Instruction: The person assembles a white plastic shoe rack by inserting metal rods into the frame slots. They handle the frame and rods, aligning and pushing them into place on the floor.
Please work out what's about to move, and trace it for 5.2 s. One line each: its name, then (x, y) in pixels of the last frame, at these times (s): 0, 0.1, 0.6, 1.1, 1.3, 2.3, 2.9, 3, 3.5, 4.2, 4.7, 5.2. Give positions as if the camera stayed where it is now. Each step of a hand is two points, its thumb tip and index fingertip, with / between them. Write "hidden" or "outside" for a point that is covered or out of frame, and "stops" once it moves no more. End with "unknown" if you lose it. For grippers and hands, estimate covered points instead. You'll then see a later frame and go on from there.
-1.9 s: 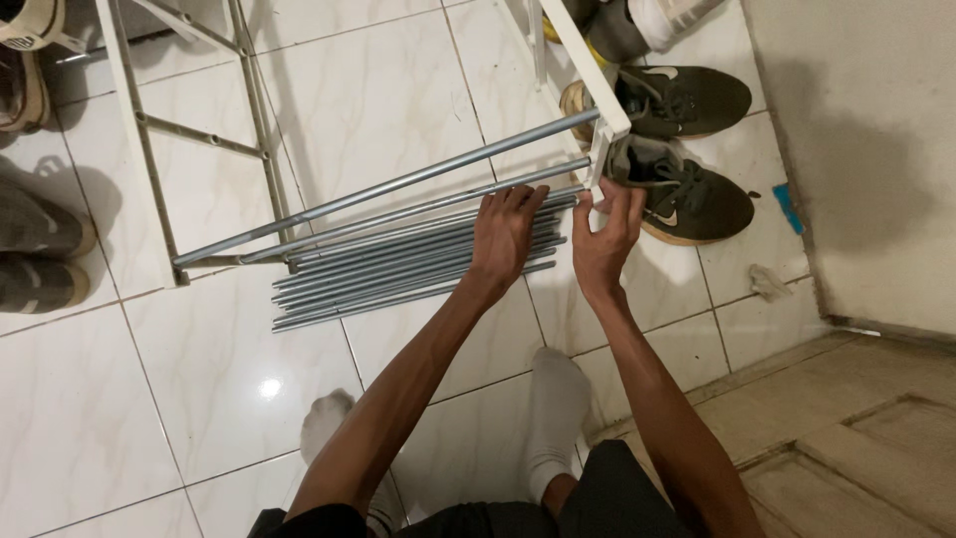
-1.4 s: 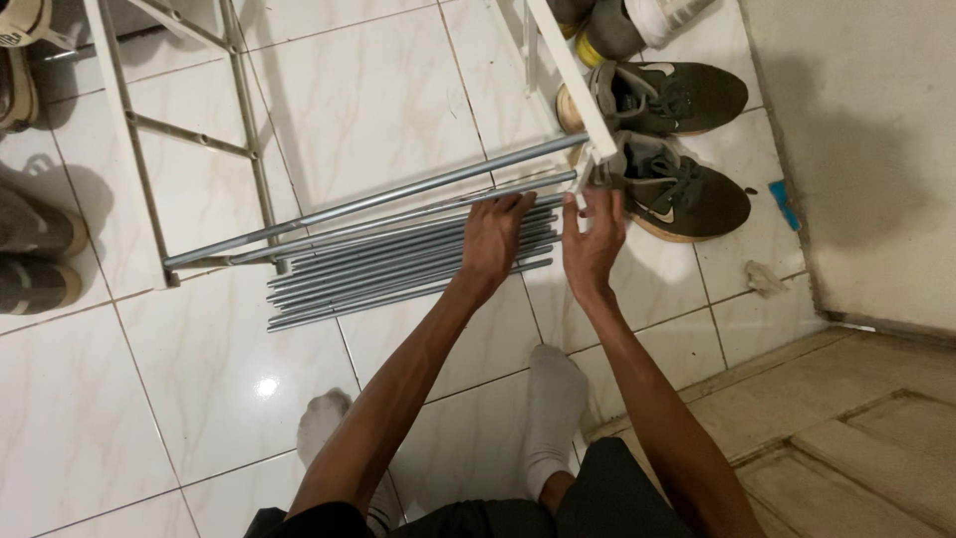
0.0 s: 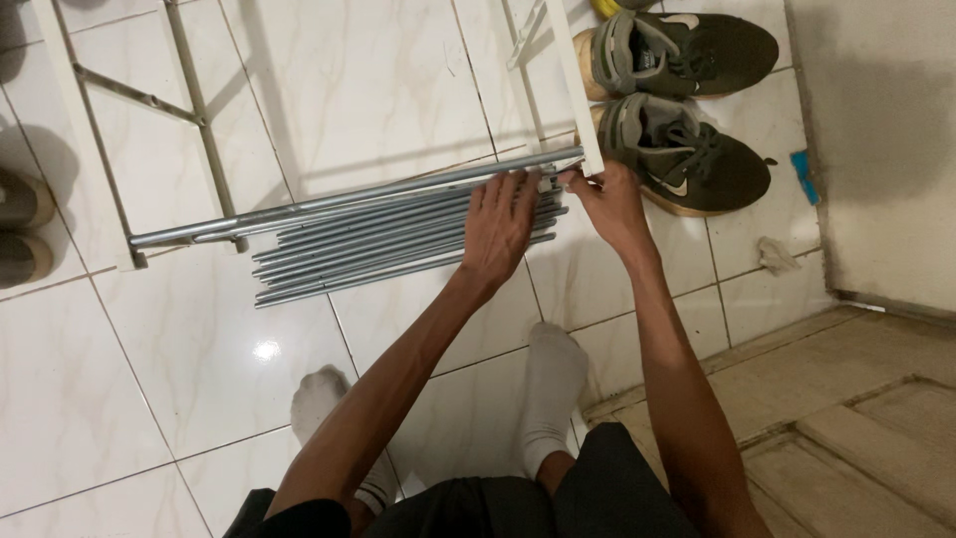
white plastic shoe rack frame with metal rods: (358, 196) (359, 196) (351, 197) (347, 195) (349, 196) (350, 196) (351, 199) (352, 196) (360, 188) (362, 193) (363, 181) (368, 168)
left hand: (526, 207)/(532, 170) (527, 192)/(530, 160) (527, 189)/(541, 156) (523, 192)/(546, 152) (526, 186)/(543, 155) (548, 174)/(565, 143) (570, 152)/(563, 134) (566, 146)/(558, 132) (556, 137)/(544, 139) (561, 136)/(548, 134) (508, 191)/(531, 144) (514, 174)/(548, 130)
right hand: (570, 176)/(565, 174) (563, 176)/(568, 176) (560, 173)/(566, 169) (558, 167)/(570, 181) (557, 169)/(569, 183) (589, 145)/(586, 130) (589, 131)/(585, 119) (593, 123)/(589, 109) (600, 115)/(596, 95) (590, 124)/(589, 102) (574, 144)/(577, 119) (595, 130)/(600, 130)

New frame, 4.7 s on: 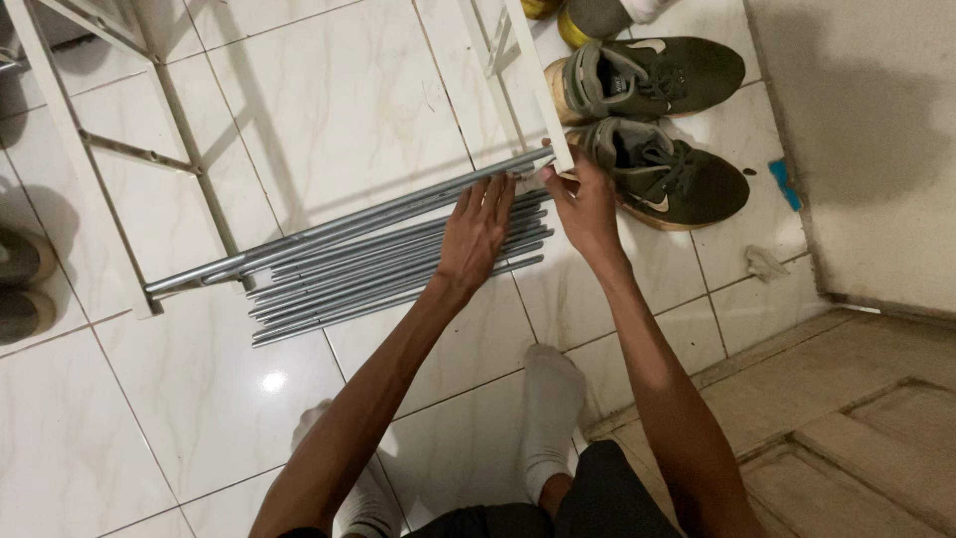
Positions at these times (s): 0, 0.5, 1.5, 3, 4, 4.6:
white plastic shoe rack frame with metal rods: (353, 220) (355, 208) (257, 143) (240, 109) (238, 86) (244, 80)
left hand: (491, 219)/(508, 173) (494, 202)/(520, 160) (504, 166)/(545, 116) (526, 149)/(552, 108) (530, 161)/(567, 125) (550, 153)/(561, 125)
right hand: (548, 170)/(548, 147) (564, 156)/(569, 156) (586, 130)/(584, 65) (576, 126)/(579, 94) (598, 160)/(602, 89) (586, 156)/(598, 92)

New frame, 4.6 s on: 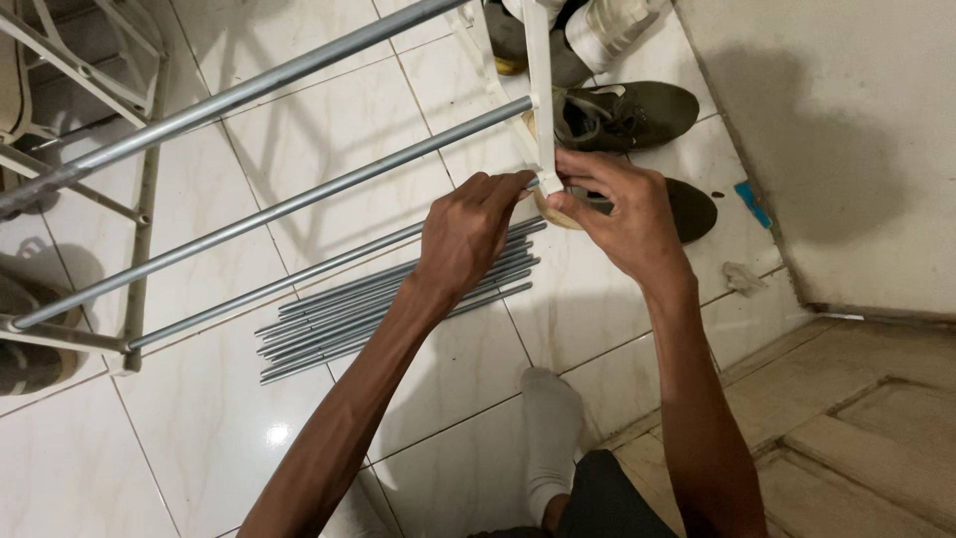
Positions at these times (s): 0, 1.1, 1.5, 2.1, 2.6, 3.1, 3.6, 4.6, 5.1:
white plastic shoe rack frame with metal rods: (269, 149) (279, 160) (276, 161) (293, 151) (344, 200) (353, 227) (349, 242) (388, 245) (397, 267)
left hand: (520, 197)/(527, 174) (503, 205)/(521, 176) (511, 203)/(524, 178) (382, 220)/(391, 184) (391, 242)/(408, 209) (398, 251)/(410, 220) (384, 251)/(390, 228) (216, 261)/(176, 245) (195, 276)/(153, 264)
right hand: (549, 199)/(554, 148) (540, 192)/(553, 152) (542, 187)/(554, 148) (552, 185)/(559, 152) (598, 126)/(578, 113) (526, 161)/(531, 137) (518, 166)/(526, 139) (523, 158)/(549, 118) (552, 156)/(563, 130)

